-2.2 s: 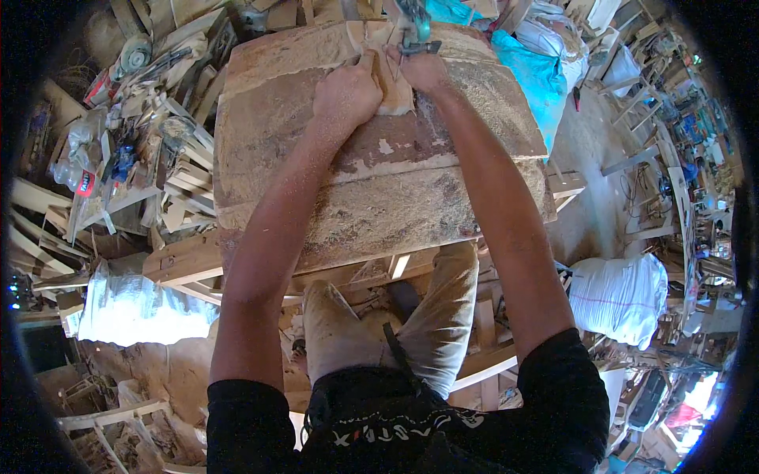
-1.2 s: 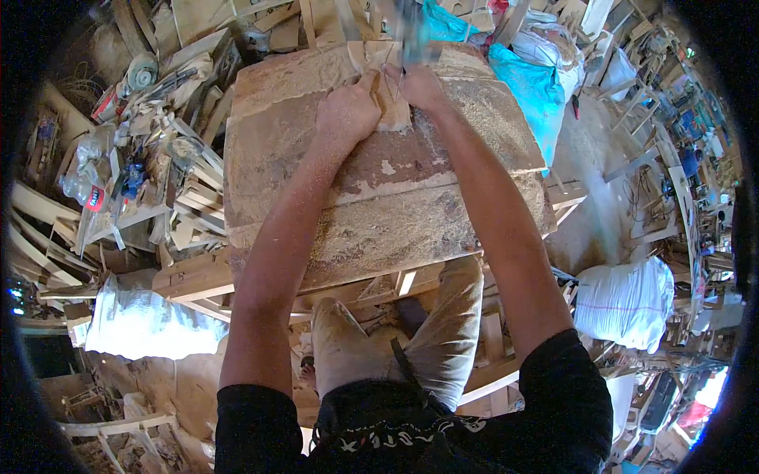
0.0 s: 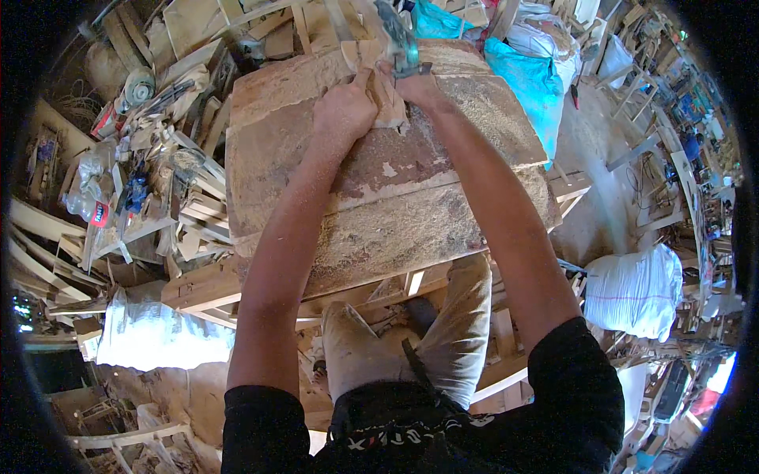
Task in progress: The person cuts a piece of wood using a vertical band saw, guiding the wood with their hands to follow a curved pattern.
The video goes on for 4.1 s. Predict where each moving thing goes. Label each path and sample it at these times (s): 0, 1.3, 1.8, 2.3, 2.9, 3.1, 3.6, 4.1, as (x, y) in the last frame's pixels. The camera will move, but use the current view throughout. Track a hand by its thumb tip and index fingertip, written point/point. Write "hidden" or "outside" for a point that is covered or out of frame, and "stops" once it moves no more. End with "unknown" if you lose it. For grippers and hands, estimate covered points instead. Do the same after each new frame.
curved wooden workpiece: (379, 85) (381, 85) (397, 78) (358, 91) (373, 73) (348, 87) (301, 199) (348, 183)
small wood offcut: hidden hidden hidden hidden hidden (382, 108) (571, 187) (560, 258)
left hand: (361, 95)/(362, 75) (364, 89)/(365, 69) (388, 78)/(385, 61) (353, 92)/(351, 73) (369, 79)/(369, 62) (341, 91)/(338, 75) (280, 205)/(276, 175) (319, 206)/(305, 167)
right hand: (378, 67)/(393, 65) (377, 66)/(383, 65) (392, 60)/(395, 56) (359, 76)/(366, 75) (382, 61)/(388, 57) (372, 82)/(376, 65) (556, 220)/(566, 199) (544, 276)/(553, 269)

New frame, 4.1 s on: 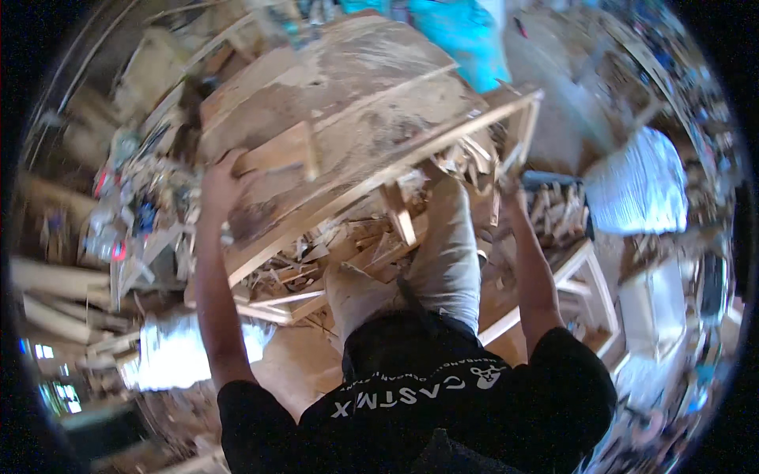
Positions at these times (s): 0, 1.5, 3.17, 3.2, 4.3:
curved wooden workpiece: (277, 152) (325, 157) (322, 132) (321, 132) (327, 124)
left hand: (261, 174)/(245, 151) (278, 103)/(260, 96) (280, 89)/(262, 83) stops
right hand: (500, 185)/(507, 177) (348, 222)/(338, 154) (325, 188)/(316, 125) (325, 188)/(315, 125) (339, 181)/(318, 116)

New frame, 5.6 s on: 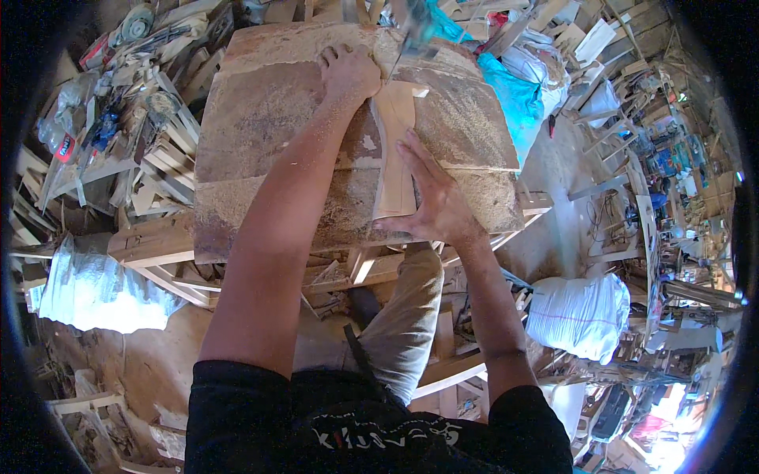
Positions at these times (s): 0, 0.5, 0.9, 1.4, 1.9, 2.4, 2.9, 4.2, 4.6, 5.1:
curved wooden workpiece: (395, 145) (395, 141) (396, 140) (393, 136) (392, 136) stops
left hand: (370, 66)/(357, 50) (373, 62)/(356, 49) (369, 63)/(356, 49) (367, 61)/(353, 49) (365, 58)/(350, 48) (366, 59)/(351, 47) (365, 58)/(353, 43) (376, 58)/(370, 51) (372, 54)/(368, 45) (380, 54)/(380, 47)
right hand: (382, 226)/(404, 141) (382, 222)/(406, 137) (382, 220)/(408, 134) (380, 216)/(405, 132) (376, 214)/(404, 134) (380, 211)/(405, 135) (381, 209)/(404, 130) (376, 210)/(408, 124) (373, 206)/(406, 121) (377, 203)/(408, 120)

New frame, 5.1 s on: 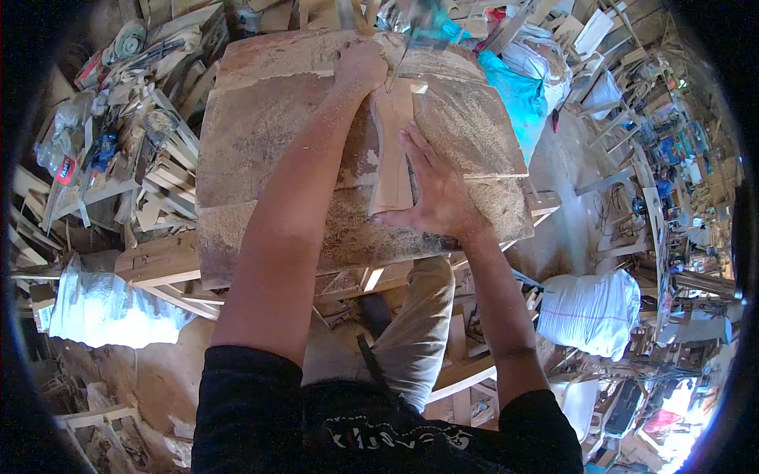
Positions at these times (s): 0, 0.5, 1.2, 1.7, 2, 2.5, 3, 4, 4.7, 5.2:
curved wooden workpiece: (391, 141) (385, 139) (390, 138) (387, 135) (382, 132) (380, 131) (389, 131) (367, 123) (372, 122) (378, 124)
left hand: (376, 60)/(376, 53) (366, 62)/(360, 57) (377, 60)/(375, 54) (377, 58)/(374, 52) (369, 54)/(364, 50) (372, 53)/(368, 50) (384, 59)/(380, 54) (359, 47)/(355, 43) (364, 50)/(363, 46) (376, 50)/(376, 46)
right hand: (381, 219)/(410, 131) (375, 219)/(404, 128) (379, 213)/(411, 127) (373, 210)/(404, 125) (368, 206)/(398, 121) (367, 199)/(401, 115) (372, 198)/(411, 119) (350, 196)/(386, 109) (352, 192)/(392, 111) (354, 190)/(397, 114)

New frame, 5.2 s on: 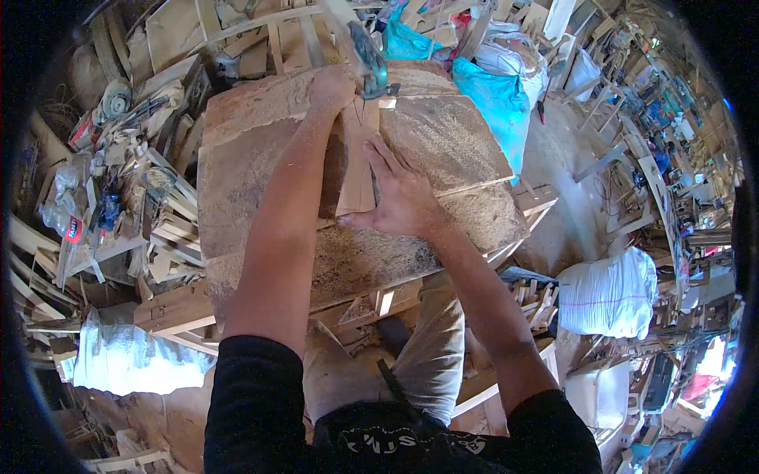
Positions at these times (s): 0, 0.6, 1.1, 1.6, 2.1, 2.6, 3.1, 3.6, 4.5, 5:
curved wooden workpiece: (359, 154) (357, 154) (353, 143) (354, 140) (354, 139) (357, 137) (348, 132) (356, 133) stops
left hand: (347, 82)/(347, 77) (362, 87)/(360, 84) (355, 81)/(356, 77) (357, 79)/(359, 77) (357, 81)/(356, 80) (362, 79)/(359, 78) (356, 80)/(351, 75) (363, 85)/(362, 78) (366, 85)/(370, 75) (364, 84)/(363, 77)
right hand: (345, 223)/(373, 143) (344, 221)/(374, 150) (333, 224)/(328, 181) (329, 220)/(328, 179) (328, 218)/(330, 179) (329, 214)/(332, 174) (313, 211)/(317, 171) (320, 205)/(325, 170) (321, 201)/(323, 162) (319, 200)/(320, 161)

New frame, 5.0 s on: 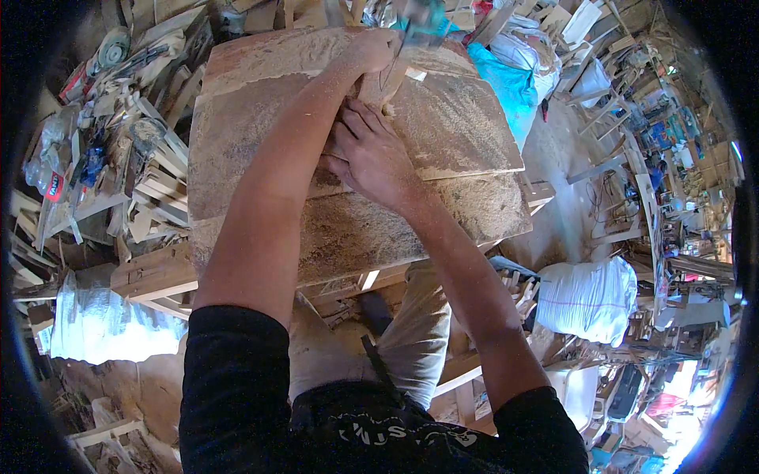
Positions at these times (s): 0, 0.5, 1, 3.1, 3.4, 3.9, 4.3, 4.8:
curved wooden workpiece: (371, 96) (373, 95) (371, 93) (364, 117) (357, 112) (359, 110) (371, 115) (376, 112)
left hand: (386, 51)/(385, 45) (390, 48)/(391, 43) (384, 46)/(387, 37) (412, 76)/(394, 49) (407, 70)/(394, 48) (390, 60)/(375, 45) (384, 61)/(364, 50) (386, 60)/(368, 46)
right hand: (327, 164)/(334, 123) (327, 162)/(334, 120) (322, 161)/(332, 121) (383, 127)/(389, 118) (379, 127)/(383, 119) (389, 124)/(387, 113) (401, 121)/(397, 110) (406, 117)/(401, 105)

